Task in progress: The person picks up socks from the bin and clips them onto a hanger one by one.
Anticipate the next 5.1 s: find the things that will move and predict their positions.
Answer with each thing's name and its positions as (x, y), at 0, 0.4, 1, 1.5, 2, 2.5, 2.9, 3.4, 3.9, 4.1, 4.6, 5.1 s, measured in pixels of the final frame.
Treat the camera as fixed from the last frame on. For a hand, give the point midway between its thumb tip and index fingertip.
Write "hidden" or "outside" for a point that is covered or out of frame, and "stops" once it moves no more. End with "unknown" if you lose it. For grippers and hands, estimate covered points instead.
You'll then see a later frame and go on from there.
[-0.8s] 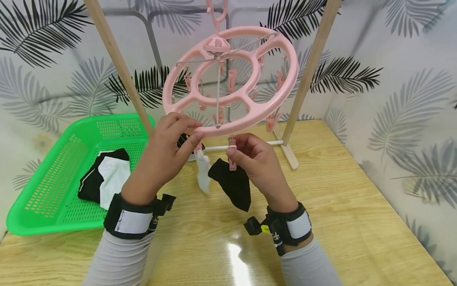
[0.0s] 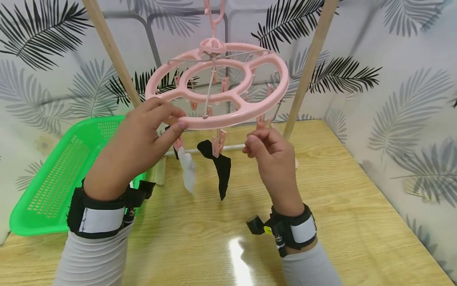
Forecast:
pink round clip hanger: (216, 83) (214, 84) (214, 85) (214, 85) (211, 83) (212, 84) (221, 80) (229, 79) stops
plain white sock: (120, 175) (120, 175) (120, 175) (120, 175) (120, 175) (120, 175) (120, 175) (120, 175) (116, 186) (118, 186) (119, 181) (122, 172)
left hand: (192, 127) (186, 127) (179, 130) (176, 128) (173, 121) (175, 122) (161, 117) (136, 137) (127, 159) (124, 160) (127, 163) (130, 142)
right hand: (249, 138) (277, 125) (255, 125) (248, 131) (244, 138) (241, 137) stops

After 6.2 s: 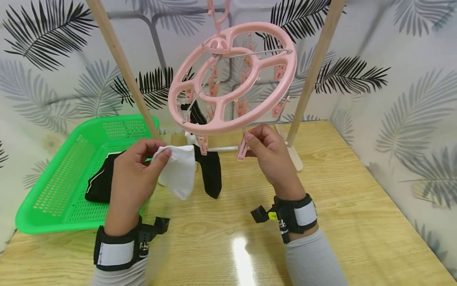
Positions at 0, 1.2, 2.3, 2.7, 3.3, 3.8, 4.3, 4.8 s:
plain white sock: (179, 169) (226, 181) (225, 180) (225, 178) stops
left hand: (175, 148) (224, 166) (223, 156) (221, 155) (208, 137) (213, 127) (218, 127) (218, 128)
right hand: (245, 137) (238, 139) (233, 139) (232, 138) (234, 137) (230, 139) (229, 139) (226, 141)

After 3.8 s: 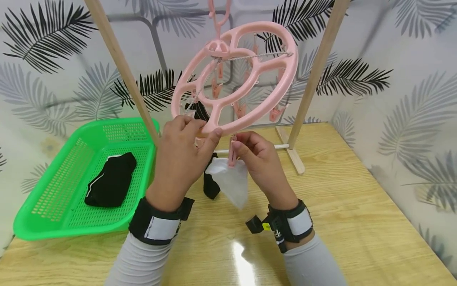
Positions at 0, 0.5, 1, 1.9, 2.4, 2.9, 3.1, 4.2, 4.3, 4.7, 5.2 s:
pink round clip hanger: (234, 79) (235, 80) (233, 81) (220, 85) (219, 87) stops
plain white sock: (231, 180) (230, 181) (231, 181) (207, 172) stops
left hand: (216, 130) (221, 130) (220, 131) (204, 130) (196, 129) (190, 129) stops
right hand: (233, 142) (231, 142) (229, 144) (283, 128) (261, 122) (254, 128) (251, 130) (244, 138) (244, 139) (249, 135) (242, 140)

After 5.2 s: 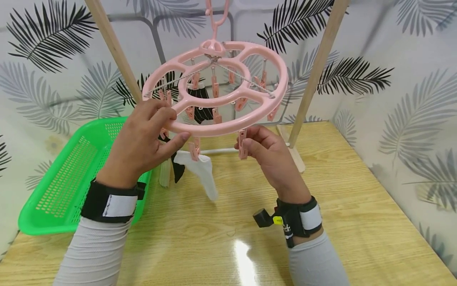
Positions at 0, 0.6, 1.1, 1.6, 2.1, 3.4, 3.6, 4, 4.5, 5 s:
plain black sock: (112, 178) (112, 178) (112, 178) (120, 179) (121, 179) (122, 183) (123, 173) (154, 159) (212, 176) (227, 180)
left hand: (186, 128) (180, 123) (140, 135) (133, 156) (127, 166) (132, 157) (131, 148) (147, 141) (207, 160) (225, 167)

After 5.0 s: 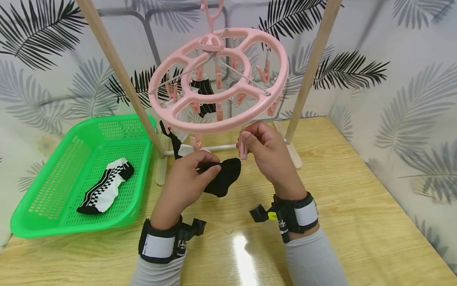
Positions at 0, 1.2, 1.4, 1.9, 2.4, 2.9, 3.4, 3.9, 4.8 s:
pink round clip hanger: (218, 79) (215, 79) (216, 79) (215, 78) (217, 78) (217, 78) (219, 77) (216, 79) (205, 80)
plain black sock: (222, 176) (233, 173) (230, 176) (227, 175) (224, 175) (224, 174) (221, 177) (219, 179) (195, 166)
left hand: (222, 164) (232, 160) (231, 157) (228, 154) (218, 150) (211, 131) (216, 124) (208, 124) (197, 127)
right hand: (241, 137) (238, 137) (237, 138) (233, 137) (233, 137) (230, 136) (225, 139) (222, 139) (236, 135)

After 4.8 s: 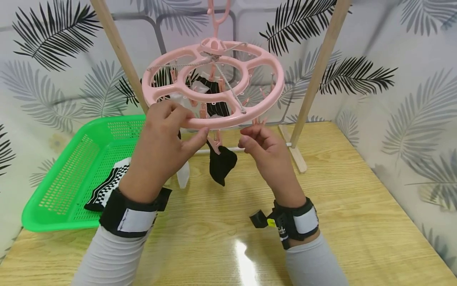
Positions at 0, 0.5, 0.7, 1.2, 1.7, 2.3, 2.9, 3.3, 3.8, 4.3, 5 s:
left hand: (203, 128) (195, 129) (190, 128) (185, 126) (185, 128) (186, 127) (186, 126) (187, 126) (174, 110) (141, 114) (134, 162)
right hand: (242, 136) (273, 124) (268, 122) (250, 126) (243, 128) (239, 137) (244, 133) (243, 135) stops

